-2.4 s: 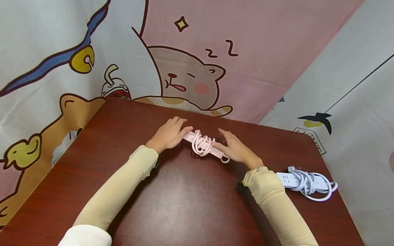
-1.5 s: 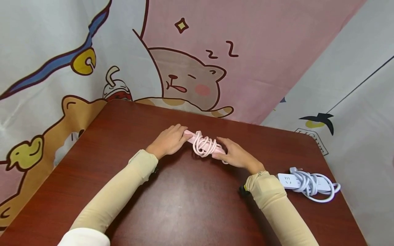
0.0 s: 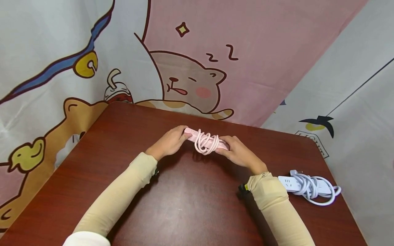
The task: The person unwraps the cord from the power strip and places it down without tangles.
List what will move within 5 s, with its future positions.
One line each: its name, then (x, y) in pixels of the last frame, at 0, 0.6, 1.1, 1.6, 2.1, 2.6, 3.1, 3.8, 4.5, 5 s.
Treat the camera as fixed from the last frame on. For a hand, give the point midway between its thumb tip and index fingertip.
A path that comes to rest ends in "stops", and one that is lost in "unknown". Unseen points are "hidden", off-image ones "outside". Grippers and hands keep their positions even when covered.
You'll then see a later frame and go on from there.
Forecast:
pink power strip with cord: (206, 141) (210, 131) (211, 126) (211, 121) (209, 122) (209, 120) (207, 118) (208, 116) (208, 117) (210, 124)
left hand: (194, 131) (197, 121) (203, 116) (201, 113) (200, 114) (198, 113) (196, 112) (196, 112) (197, 113) (200, 117)
right hand: (221, 146) (227, 136) (231, 128) (232, 120) (231, 122) (233, 121) (229, 120) (214, 128) (227, 122) (236, 122)

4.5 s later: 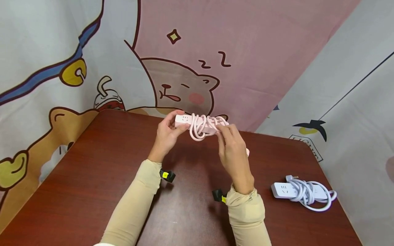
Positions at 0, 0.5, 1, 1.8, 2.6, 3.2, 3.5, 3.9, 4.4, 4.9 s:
pink power strip with cord: (202, 124) (204, 131) (206, 138) (206, 140) (196, 130) (193, 124) (191, 123) (190, 122) (188, 120) (191, 124)
left hand: (190, 119) (194, 124) (196, 129) (194, 128) (183, 121) (179, 118) (178, 117) (176, 116) (176, 116) (179, 118)
right hand: (221, 129) (230, 129) (235, 131) (240, 131) (239, 134) (241, 136) (241, 138) (239, 140) (242, 136) (247, 133)

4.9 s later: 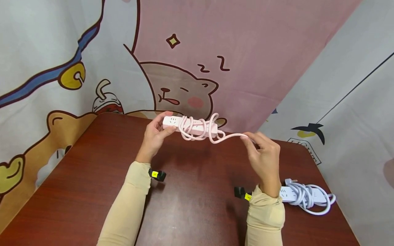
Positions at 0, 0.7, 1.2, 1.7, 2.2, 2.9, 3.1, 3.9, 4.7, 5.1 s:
pink power strip with cord: (190, 127) (193, 132) (194, 134) (193, 135) (189, 131) (183, 123) stops
left hand: (178, 121) (181, 124) (181, 125) (180, 125) (176, 122) (171, 117) stops
right hand: (246, 136) (255, 132) (260, 130) (262, 133) (261, 139) (249, 149) (247, 151) (242, 155) (229, 138) (220, 143)

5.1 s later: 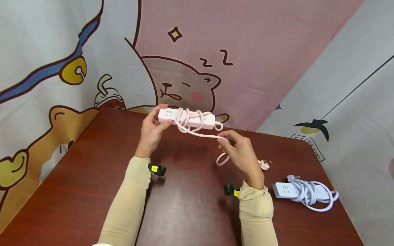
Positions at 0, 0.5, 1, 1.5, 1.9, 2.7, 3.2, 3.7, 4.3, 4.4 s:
pink power strip with cord: (187, 119) (187, 120) (190, 121) (192, 123) (192, 125) (190, 125) (187, 122) (182, 118) stops
left hand: (173, 113) (174, 114) (177, 114) (180, 116) (180, 117) (178, 116) (174, 113) (168, 110) stops
right hand: (223, 139) (222, 138) (229, 133) (239, 128) (242, 128) (241, 133) (238, 138) (236, 143) (238, 149) (238, 150)

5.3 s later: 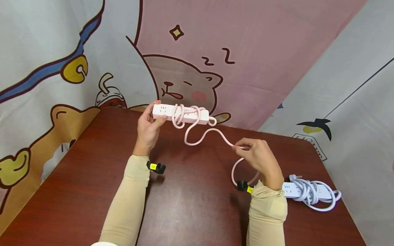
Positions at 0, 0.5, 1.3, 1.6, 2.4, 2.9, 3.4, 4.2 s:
pink power strip with cord: (181, 114) (180, 113) (179, 113) (180, 115) (182, 121) (183, 123) (181, 118) (181, 113)
right hand: (239, 149) (239, 149) (255, 137) (267, 129) (289, 127) (290, 128) (275, 136) (259, 140)

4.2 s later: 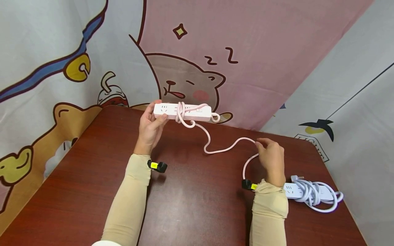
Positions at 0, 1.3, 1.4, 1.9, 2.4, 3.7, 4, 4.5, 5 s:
pink power strip with cord: (183, 112) (183, 113) (184, 113) (183, 113) (184, 114) (190, 126) (188, 125) (184, 119) (182, 116)
left hand: (168, 107) (170, 108) (170, 108) (169, 108) (171, 108) (177, 113) (176, 111) (170, 107) (169, 106)
right hand: (262, 140) (210, 135) (210, 135) (214, 133) (222, 131) (233, 129) (229, 131) (226, 137) (221, 140)

